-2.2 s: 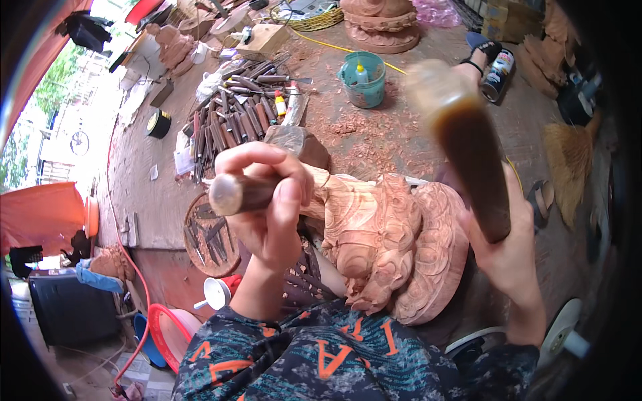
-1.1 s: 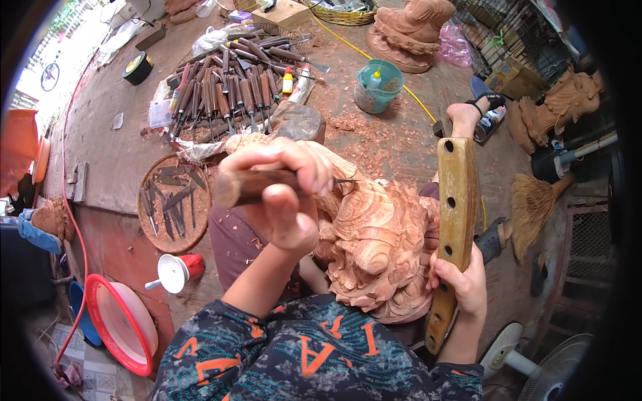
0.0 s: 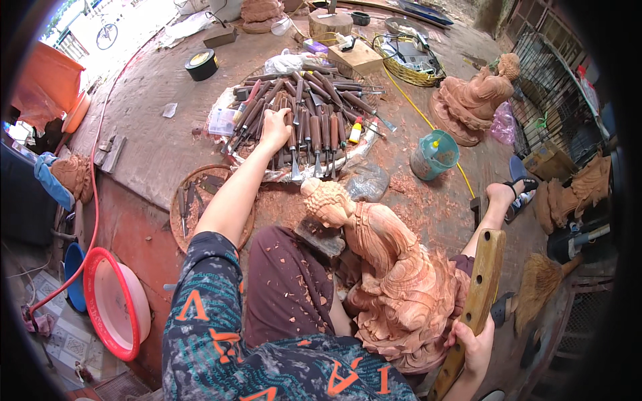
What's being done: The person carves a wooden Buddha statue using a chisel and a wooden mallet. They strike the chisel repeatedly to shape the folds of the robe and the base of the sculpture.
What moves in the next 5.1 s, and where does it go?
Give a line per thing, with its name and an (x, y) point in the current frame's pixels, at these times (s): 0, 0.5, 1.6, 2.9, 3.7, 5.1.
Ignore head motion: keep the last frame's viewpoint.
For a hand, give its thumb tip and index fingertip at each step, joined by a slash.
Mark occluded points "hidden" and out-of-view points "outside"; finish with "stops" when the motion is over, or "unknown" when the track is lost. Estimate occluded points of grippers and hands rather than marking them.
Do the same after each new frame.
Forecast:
flat wooden mallet with holes: (473, 311) (476, 312) (474, 308) (544, 194) (509, 265) (505, 281)
wood-handled wide flat chisel: hidden (297, 97) (399, 233) (406, 229) (412, 273) hidden
left hand: (288, 127)/(287, 110) (301, 110)/(295, 109) (364, 229)/(396, 221) (453, 210)/(447, 210) (442, 254)/(454, 242) (457, 239)/(469, 233)
right hand: (459, 322)/(467, 310) (459, 323)/(467, 310) (457, 322)/(463, 302) (533, 262)/(549, 226) (525, 277)/(537, 244) (526, 289)/(536, 265)

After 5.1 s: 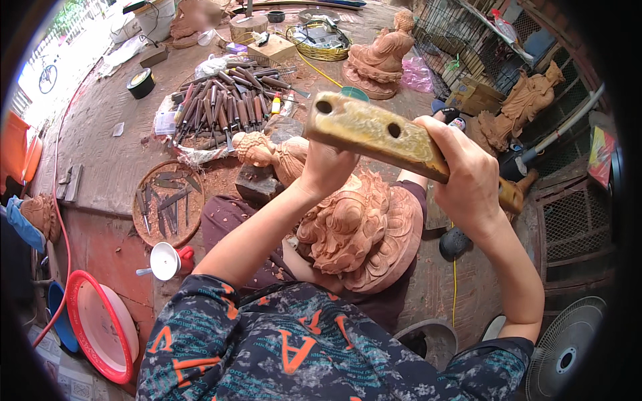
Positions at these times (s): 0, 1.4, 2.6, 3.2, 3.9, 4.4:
flat wooden mallet with holes: (411, 148) (419, 117) (471, 84) (358, 64) (401, 172) (381, 211)
left hand: (356, 133)/(364, 125) (327, 110)/(324, 135) (303, 133)/(310, 153) (309, 135)/(308, 155) (319, 176)/(317, 159) (364, 185)/(346, 189)
right hand: (443, 154)/(428, 119) (424, 103)/(406, 72) (446, 90)/(448, 39) (427, 126)/(415, 70) (416, 161)/(402, 138) (420, 188)/(411, 165)

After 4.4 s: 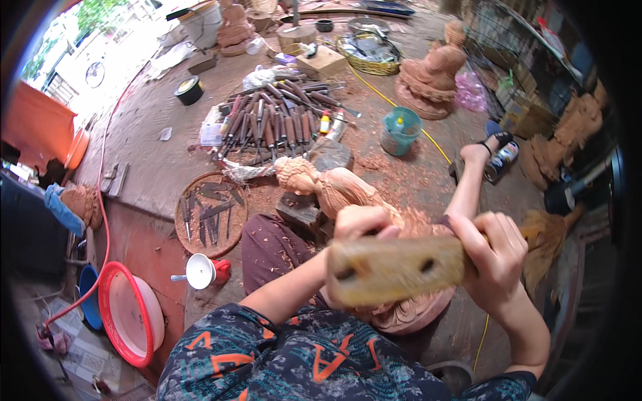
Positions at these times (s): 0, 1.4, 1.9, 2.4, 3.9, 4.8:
flat wooden mallet with holes: (411, 267) (511, 222) (492, 225) (500, 219) (511, 230) (511, 235)
left hand: (400, 232)/(381, 233) (468, 209)/(471, 187) (458, 204)/(461, 186) (459, 199)/(461, 179) (468, 217)/(472, 196) (465, 207)/(467, 189)
right hand: (458, 243)/(451, 220) (488, 232)/(499, 212) (474, 244)/(483, 227) (480, 240)/(491, 220) (481, 248)/(501, 220) (478, 253)/(493, 234)

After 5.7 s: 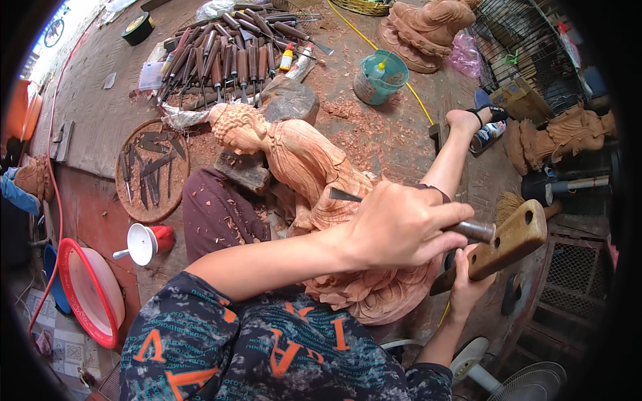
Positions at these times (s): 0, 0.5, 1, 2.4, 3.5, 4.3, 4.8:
flat wooden mallet with holes: (500, 249) (507, 243) (505, 234) (478, 232) (490, 266) (502, 259) (494, 244)
wood-handled wide flat chisel: (413, 214) (424, 189) (424, 183) (416, 192) (414, 226) (422, 201) (422, 195)
left hand: (458, 244)/(470, 212) (468, 218)/(472, 188) (473, 206)/(472, 178) (451, 213)/(450, 197) (439, 262)/(448, 240) (455, 230)/(460, 206) (459, 223)/(461, 198)
right hand: (459, 251)/(481, 236) (469, 245)/(500, 221) (465, 239)/(494, 214) (449, 251)/(472, 231) (447, 269)/(474, 252) (464, 257)/(494, 236) (460, 255)/(487, 236)

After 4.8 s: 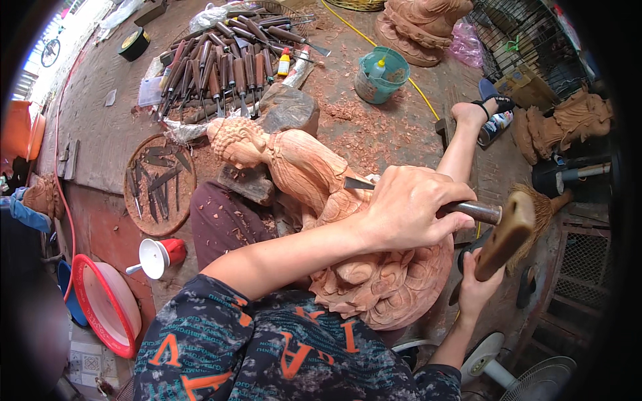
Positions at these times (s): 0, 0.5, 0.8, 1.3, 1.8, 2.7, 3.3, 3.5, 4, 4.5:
flat wooden mallet with holes: (504, 241) (502, 241) (470, 240) (369, 264) (375, 270) (364, 252) (362, 252) (358, 251) (330, 241) (369, 259)
wood-handled wide flat chisel: (425, 199) (424, 205) (413, 233) (243, 83) (234, 84) (202, 87) stops
left hand: (465, 226)/(466, 199) (459, 235)/(465, 207) (403, 243)/(420, 213) (243, 70)/(241, 52) (271, 4)/(382, 30) (498, 336)/(557, 245) (493, 260)/(511, 211) (462, 253)/(478, 256) (484, 312)/(446, 308) (284, 136)/(294, 95)
right hand: (469, 254)/(497, 233) (466, 257)/(481, 246) (443, 273)/(475, 238) (362, 293)/(390, 244) (380, 246)/(398, 203) (417, 252)/(412, 228) (464, 225)/(457, 226) (403, 237)/(412, 222) (399, 263)/(417, 222) (368, 291)/(379, 259)

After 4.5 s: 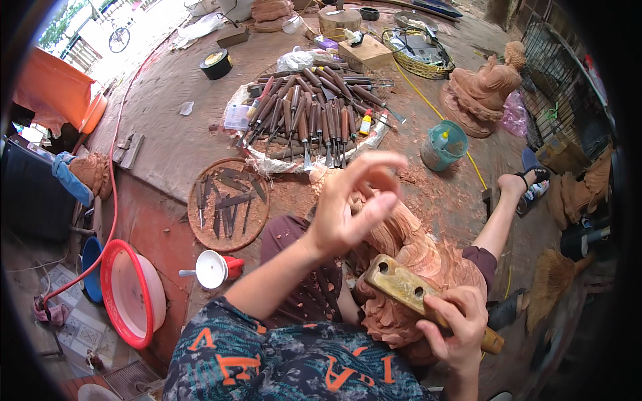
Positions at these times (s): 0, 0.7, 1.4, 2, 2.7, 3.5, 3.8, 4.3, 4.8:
flat wooden mallet with holes: (423, 299) (421, 317) (495, 360) (495, 357) (468, 357) (486, 362) (484, 369) (477, 366) (446, 384)
wood-handled narrow chisel: hidden (249, 113) (435, 326) (439, 285) (440, 281) (444, 277) (443, 277) (430, 289) (427, 286)
left hand: (392, 196)/(399, 167) (256, 119)/(254, 114) (436, 354)/(466, 357) (453, 334)/(472, 328) (452, 334)/(466, 322) (458, 330)/(476, 318) (457, 330)/(474, 317) (440, 350)/(460, 344) (433, 350)/(451, 342)
right hand: (417, 325)/(432, 298) (428, 336)/(455, 305) (458, 354)/(483, 346) (467, 337)/(484, 335) (470, 335)/(481, 336) (472, 332)/(484, 332) (472, 337)/(480, 338) (467, 339)/(477, 337) (471, 341)/(480, 344)

